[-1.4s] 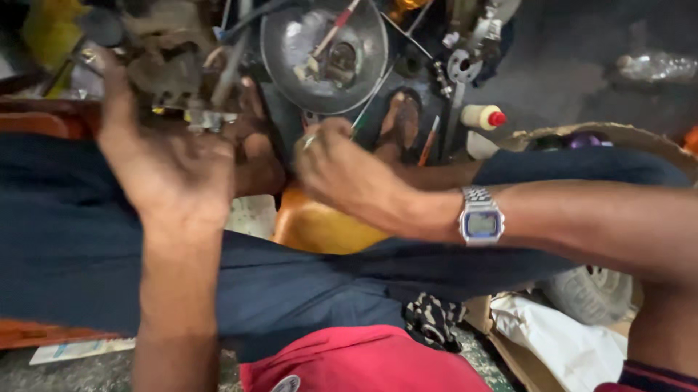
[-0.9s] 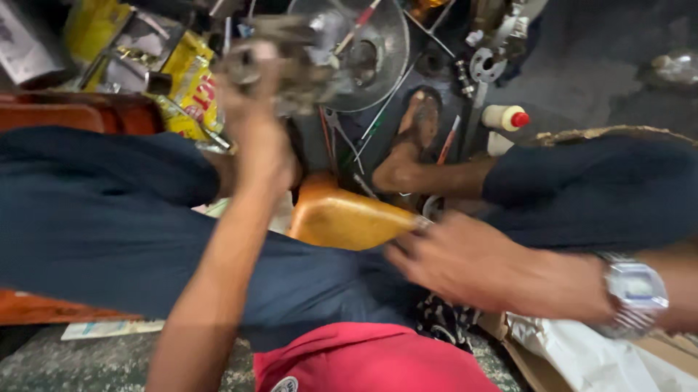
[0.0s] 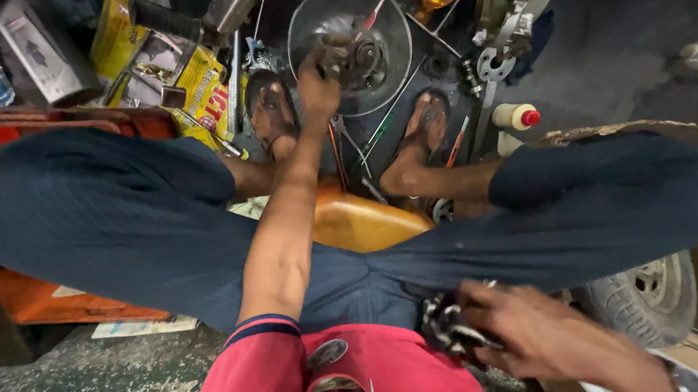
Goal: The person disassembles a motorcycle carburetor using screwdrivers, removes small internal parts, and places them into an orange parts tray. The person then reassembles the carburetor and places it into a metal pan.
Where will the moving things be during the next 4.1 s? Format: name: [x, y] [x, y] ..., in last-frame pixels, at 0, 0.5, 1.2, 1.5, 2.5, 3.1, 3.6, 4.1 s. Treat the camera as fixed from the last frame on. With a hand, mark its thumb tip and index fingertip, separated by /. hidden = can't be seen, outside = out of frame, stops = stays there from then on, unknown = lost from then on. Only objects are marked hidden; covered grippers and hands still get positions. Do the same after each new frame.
black and white patterned rag: [453, 324] [558, 170] [415, 65] [377, 78] [413, 89] [379, 115] [415, 115] hidden
smartphone with lit screen: hidden hidden hidden hidden [673, 249] [673, 249] [673, 249] [635, 191]
left hand: [336, 54]/[317, 32] [335, 18]/[377, 1] [394, 68]/[411, 43] [355, 40]/[369, 28] [354, 47]/outside [330, 42]/[418, 18] [360, 66]/[394, 53] unknown
right hand: [487, 353]/[474, 326] [618, 119]/[630, 89] [415, 59]/[402, 45] [390, 151]/[375, 85] [406, 100]/[421, 50] [367, 119]/[362, 89] [447, 193]/[454, 125] [603, 191]/[679, 177]

